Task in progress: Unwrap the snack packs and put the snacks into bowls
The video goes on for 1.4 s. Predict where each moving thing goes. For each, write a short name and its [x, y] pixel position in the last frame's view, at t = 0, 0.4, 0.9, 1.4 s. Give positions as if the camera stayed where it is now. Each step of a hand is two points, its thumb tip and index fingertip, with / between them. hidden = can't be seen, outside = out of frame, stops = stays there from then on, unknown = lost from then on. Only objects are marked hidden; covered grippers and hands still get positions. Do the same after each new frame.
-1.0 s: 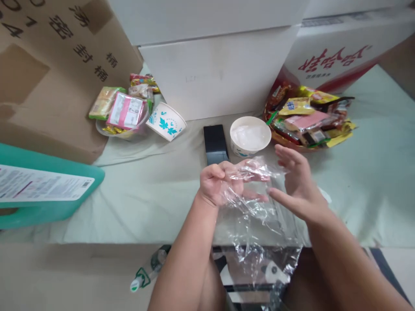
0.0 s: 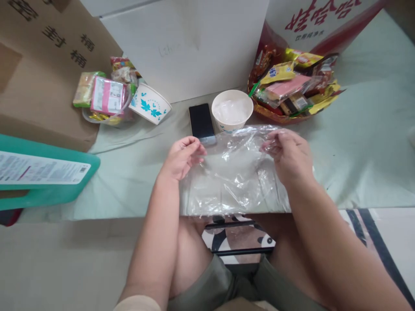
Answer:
left hand: [204, 143]/[197, 145] [189, 132]/[184, 137] [204, 157]/[194, 128] [195, 140]/[189, 136]
right hand: [274, 129]/[271, 137] [270, 132]/[268, 136] [284, 125]/[280, 129] [282, 125]/[280, 130]

